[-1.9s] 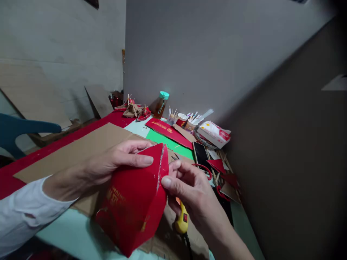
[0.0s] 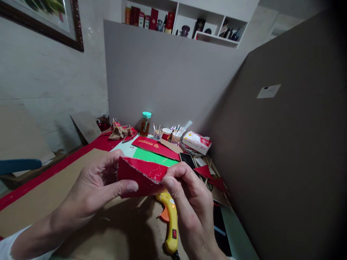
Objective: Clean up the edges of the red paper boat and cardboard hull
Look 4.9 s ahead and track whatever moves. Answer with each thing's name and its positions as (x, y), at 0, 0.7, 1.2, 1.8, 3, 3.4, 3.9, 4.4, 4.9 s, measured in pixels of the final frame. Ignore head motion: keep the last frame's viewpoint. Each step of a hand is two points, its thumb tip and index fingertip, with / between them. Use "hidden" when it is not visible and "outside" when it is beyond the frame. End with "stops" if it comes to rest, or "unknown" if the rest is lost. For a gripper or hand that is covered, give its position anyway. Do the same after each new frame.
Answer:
red and brown cardboard boat hull: (141, 178) (139, 177) (135, 174) (120, 203) (137, 210) (136, 211) (137, 216) (131, 219) (129, 207)
left hand: (140, 182)/(138, 167) (128, 170)/(129, 151) (128, 173)/(125, 160) (129, 168)/(135, 166) (162, 173)/(156, 181) (160, 178)/(155, 193) (167, 176)/(158, 193) (164, 184)/(151, 196) (158, 173)/(144, 182)
right hand: (166, 174)/(164, 189) (177, 174)/(182, 204) (170, 179)/(163, 190) (170, 175)/(159, 181) (161, 177)/(171, 197) (159, 179)/(171, 200) (159, 179)/(168, 201) (152, 185)/(165, 208) (170, 165)/(163, 167)

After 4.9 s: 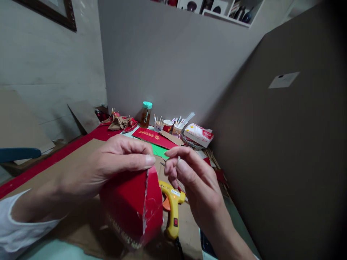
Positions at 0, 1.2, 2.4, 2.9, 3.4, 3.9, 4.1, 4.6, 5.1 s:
red and brown cardboard boat hull: (132, 202) (148, 182) (148, 183) (148, 180) (141, 177) (145, 171) (149, 170) (142, 179) (131, 198)
left hand: (163, 166)/(147, 175) (169, 155)/(147, 179) unknown
right hand: (176, 158)/(167, 160) (154, 173)/(156, 181) (148, 181)/(153, 175) (145, 184)/(148, 181) (147, 199)/(155, 197) (146, 182)/(151, 188) (145, 185)/(144, 177) (182, 180)/(168, 160) (204, 144)/(206, 178)

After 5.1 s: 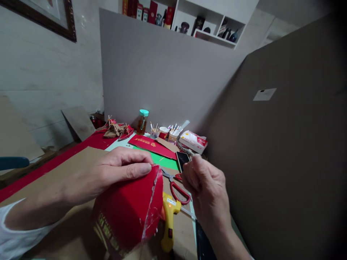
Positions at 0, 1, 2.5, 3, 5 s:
red and brown cardboard boat hull: (129, 208) (126, 220) (127, 202) (132, 160) (128, 209)
left hand: (160, 163)/(150, 178) (158, 185)/(141, 206) (152, 197)/(138, 205) (131, 154)/(127, 163) outside
right hand: (196, 154)/(200, 185) (153, 192)/(163, 212) (143, 187)/(150, 201) (179, 159)/(178, 185) unknown

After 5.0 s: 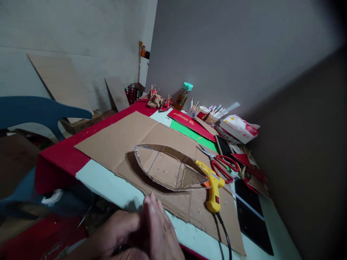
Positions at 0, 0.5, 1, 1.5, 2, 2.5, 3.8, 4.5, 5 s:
red and brown cardboard boat hull: (169, 169) (169, 169) (168, 168) (176, 178) (145, 236) outside outside outside outside

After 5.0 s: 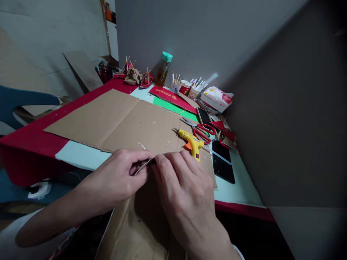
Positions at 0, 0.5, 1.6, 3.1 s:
red and brown cardboard boat hull: (138, 227) (142, 223) (152, 215) (143, 213)
left hand: (153, 166)/(156, 173) (151, 165)/(157, 173) (160, 158)/(159, 162) (163, 147)/(166, 152)
right hand: (160, 164)/(152, 167) (165, 157)/(156, 165) (169, 168)/(167, 175) (169, 158)/(166, 169)

